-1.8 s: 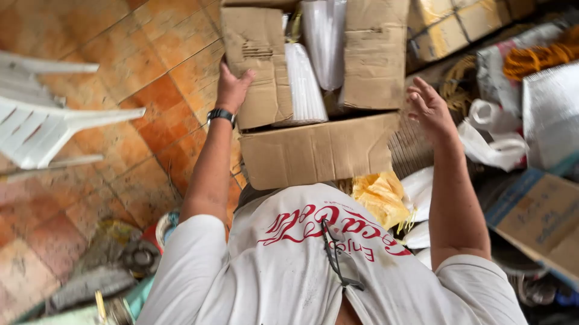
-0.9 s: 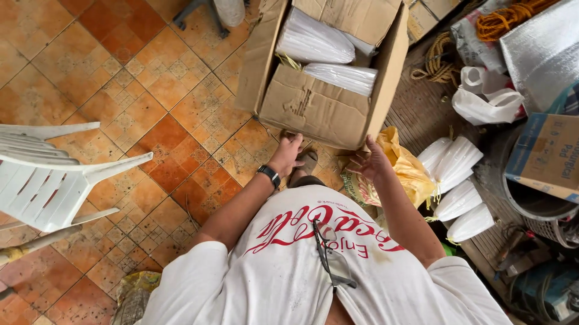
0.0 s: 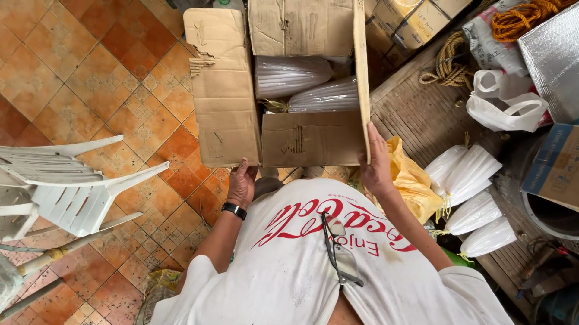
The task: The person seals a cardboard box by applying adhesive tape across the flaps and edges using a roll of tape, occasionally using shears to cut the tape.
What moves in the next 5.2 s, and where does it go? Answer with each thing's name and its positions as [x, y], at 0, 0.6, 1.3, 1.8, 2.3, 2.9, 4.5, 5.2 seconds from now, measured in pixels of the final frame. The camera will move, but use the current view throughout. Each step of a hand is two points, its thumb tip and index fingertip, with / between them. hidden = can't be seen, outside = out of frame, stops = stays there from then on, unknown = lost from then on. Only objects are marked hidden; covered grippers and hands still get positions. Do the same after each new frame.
cardboard box: [303, 81] [293, 81] [293, 81] [305, 77] [310, 80] [313, 86] [313, 105] [311, 88]
left hand: [246, 159]/[247, 157] [239, 157]/[231, 148] [243, 162]/[237, 150] [274, 157]/[279, 132] [276, 89]/[248, 66] [287, 84]/[258, 51] unknown
right hand: [360, 150]/[370, 124] [335, 162]/[338, 128] [337, 157]/[343, 127] [318, 166]/[335, 131] [344, 94]/[366, 73] [339, 88]/[362, 64] [340, 86]/[365, 68] [331, 106]/[365, 98]

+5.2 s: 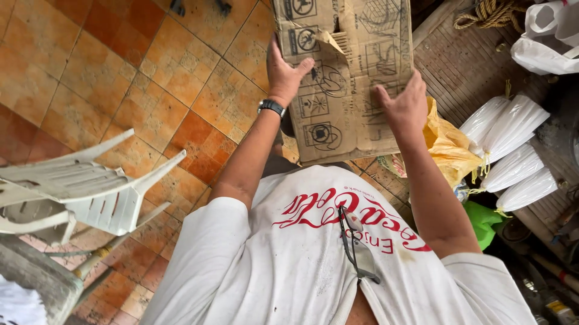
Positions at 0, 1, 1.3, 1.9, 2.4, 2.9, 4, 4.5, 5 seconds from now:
cardboard box: [346, 68] [352, 57] [351, 58] [345, 68] [345, 74] [351, 72] [358, 67] [359, 57] [356, 60]
left hand: [312, 59]/[273, 32] [315, 60]/[322, 40] [304, 70]/[318, 38] outside outside outside [330, 35]/[320, 35] [327, 31]/[323, 33] [327, 30]/[324, 32]
right hand: [374, 87]/[413, 72] [374, 124]/[417, 141] [373, 124]/[410, 137] [378, 130]/[409, 147] [377, 133]/[402, 148] [374, 123]/[402, 147] [379, 136]/[403, 144] [402, 114]/[438, 116] [398, 88]/[434, 90]

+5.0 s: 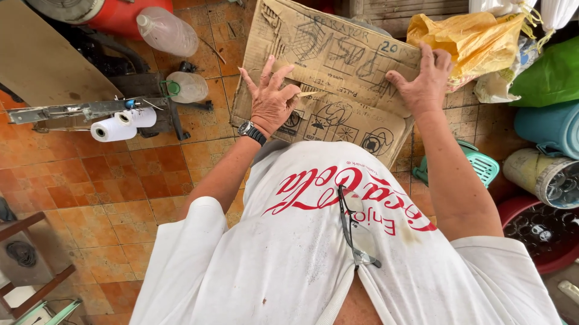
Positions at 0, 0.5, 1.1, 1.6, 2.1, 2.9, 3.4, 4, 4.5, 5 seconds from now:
left hand: [297, 93]/[296, 98] [294, 93]/[295, 96] [286, 86]/[288, 87] [288, 89]/[293, 83] [294, 102]/[295, 89] [291, 106]/[293, 88] [288, 107]/[288, 89] [290, 106]/[289, 85] [290, 103]/[289, 83] [284, 106]/[286, 81]
right hand: [386, 72]/[418, 45] [386, 81]/[419, 52] [358, 96]/[400, 47] [360, 97]/[400, 47] [363, 96]/[400, 44] [369, 84]/[420, 54] [376, 92]/[412, 67] [374, 90]/[402, 73] stops

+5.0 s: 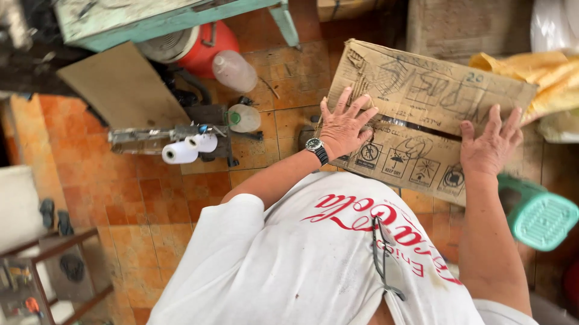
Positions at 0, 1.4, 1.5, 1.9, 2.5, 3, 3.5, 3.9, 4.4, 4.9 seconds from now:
cardboard box: [423, 122] [410, 120] stops
roll of brown packing tape: hidden hidden hidden hidden outside outside [272, 76] [331, 153] [340, 179] [342, 189]
left hand: [371, 132]/[374, 110] [271, 158]/[268, 167] [271, 168]/[270, 171] [258, 128]/[256, 135] outside outside [260, 89]/[254, 83] [311, 157]/[315, 149] [318, 170]/[328, 178] [324, 196]/[326, 188]
right hand: [464, 120]/[497, 105] [482, 220]/[478, 217] [454, 221]/[445, 229] [384, 214]/[383, 221] [335, 221]/[339, 225] [313, 229]/[322, 231] [342, 174]/[341, 168] [339, 182]/[345, 167] [329, 195]/[336, 188] [338, 193]/[335, 200]

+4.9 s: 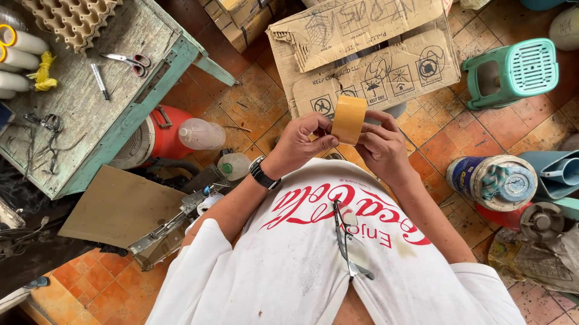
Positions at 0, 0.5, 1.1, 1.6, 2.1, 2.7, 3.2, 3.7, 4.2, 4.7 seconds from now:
roll of brown packing tape: [348, 119] [352, 119] [352, 124] [357, 121] [361, 120] [362, 123] [362, 123] [362, 124] [358, 131] [360, 134]
left hand: [339, 140]/[335, 134] [337, 139]/[337, 139] [336, 140]/[341, 132] [348, 141]/[345, 134] [357, 128]/[360, 110] [352, 134]/[352, 126] [352, 134]/[348, 127] [353, 135]/[350, 126] [349, 130]/[352, 126] [340, 135]/[342, 135]
right hand: [349, 133]/[351, 140] [353, 145]/[355, 136] [348, 150]/[351, 144] [352, 146]/[355, 141] [356, 143]/[357, 139] [354, 146]/[358, 144] [355, 147]/[358, 142] [354, 147]/[356, 144] [353, 150]/[356, 147] [351, 153]/[350, 152]

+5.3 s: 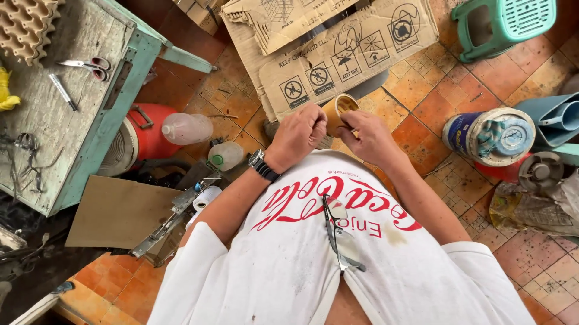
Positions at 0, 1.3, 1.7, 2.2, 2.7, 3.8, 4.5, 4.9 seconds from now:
roll of brown packing tape: [339, 114] [339, 117] [337, 118] [341, 118] [343, 122] [340, 116] [336, 113] [326, 107]
left hand: [323, 123]/[323, 122] [324, 114]/[319, 118] [324, 114]/[322, 114] [327, 110]/[339, 99] [324, 110]/[345, 102] [335, 117]/[334, 113] [329, 105]/[324, 109] [323, 99]/[317, 102]
right hand: [339, 131]/[340, 126] [335, 134]/[340, 133] [338, 133]/[338, 129] [346, 129]/[345, 124] [351, 131]/[348, 127] [341, 128]/[343, 129] [336, 123]/[347, 128] [328, 113]/[342, 124]

